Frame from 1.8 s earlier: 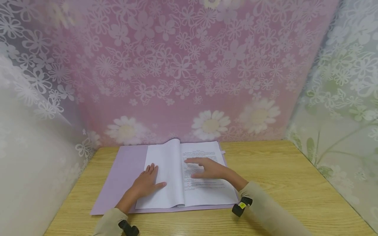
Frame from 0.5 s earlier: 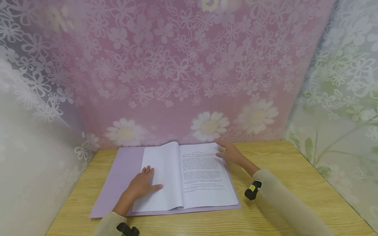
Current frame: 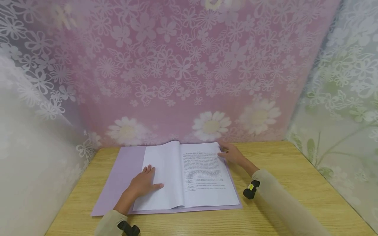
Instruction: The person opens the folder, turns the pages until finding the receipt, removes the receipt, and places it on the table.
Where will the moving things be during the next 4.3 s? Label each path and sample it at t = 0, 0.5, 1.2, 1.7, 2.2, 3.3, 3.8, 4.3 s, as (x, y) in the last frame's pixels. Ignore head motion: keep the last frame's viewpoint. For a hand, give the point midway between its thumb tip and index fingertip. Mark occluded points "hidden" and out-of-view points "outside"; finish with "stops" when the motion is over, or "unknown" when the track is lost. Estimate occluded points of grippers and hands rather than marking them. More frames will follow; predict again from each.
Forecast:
white page with printed text: (206, 174) (207, 174) (206, 173) (205, 172) (203, 172) (192, 170) (185, 171) (170, 170)
right hand: (222, 146) (222, 147) (222, 145) (220, 149) (214, 156) (198, 165) (194, 167) (190, 173)

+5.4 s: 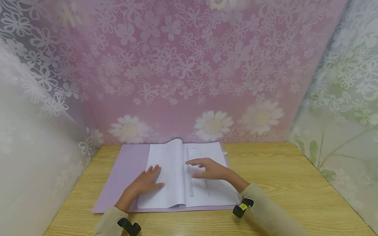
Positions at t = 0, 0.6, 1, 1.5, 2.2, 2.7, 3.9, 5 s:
right hand: (193, 169) (216, 149) (221, 144) (220, 144) (219, 144) (219, 145) (220, 142) (218, 141)

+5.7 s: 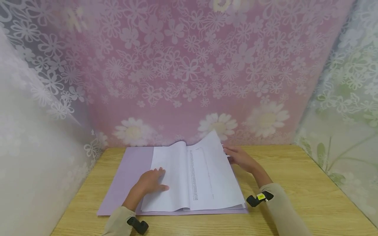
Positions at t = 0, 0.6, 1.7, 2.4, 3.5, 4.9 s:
white page with printed table: (211, 174) (205, 174) (184, 174) (177, 175) (170, 178) (168, 180)
left hand: (170, 179) (170, 179) (176, 162) (183, 171) (179, 174) (176, 178)
right hand: (225, 148) (213, 163) (201, 177) (195, 178) (189, 186) (213, 151)

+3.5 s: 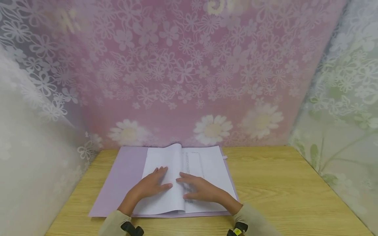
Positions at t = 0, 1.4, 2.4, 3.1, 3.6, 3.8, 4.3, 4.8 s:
right hand: (184, 188) (209, 152) (220, 149) (219, 150) (219, 147) (221, 146) (223, 154) (215, 163)

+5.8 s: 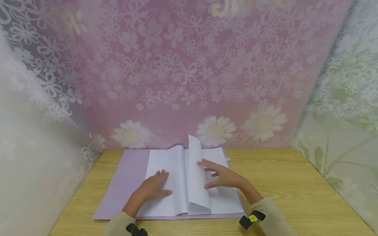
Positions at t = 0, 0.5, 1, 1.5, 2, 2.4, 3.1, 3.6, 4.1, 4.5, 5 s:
white page with printed table: (197, 176) (192, 177) (190, 177) (187, 178) (180, 177) (175, 178) (169, 180) stops
white page with printed table: (223, 191) (223, 191) (223, 191) (223, 191) (223, 191) (223, 191) (223, 191) (223, 191) (223, 191) (223, 191) (211, 179)
left hand: (174, 182) (175, 178) (179, 167) (183, 168) (181, 169) (179, 171) (174, 172) (172, 177) stops
right hand: (205, 173) (202, 177) (199, 177) (197, 178) (194, 179) (193, 179) (186, 182) (197, 165) (222, 147) (224, 149) (225, 150)

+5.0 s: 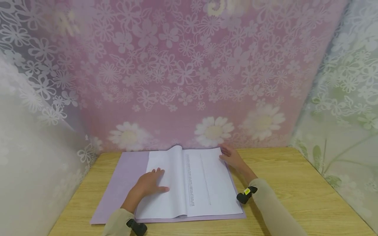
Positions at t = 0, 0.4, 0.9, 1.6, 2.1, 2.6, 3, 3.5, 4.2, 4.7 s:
white page with printed table: (209, 181) (210, 181) (208, 179) (208, 178) (205, 182) (199, 181) (194, 181) (190, 184) (182, 186) (177, 187)
right hand: (223, 150) (224, 149) (224, 148) (223, 153) (216, 166) (206, 174) (202, 177) (200, 179) unknown

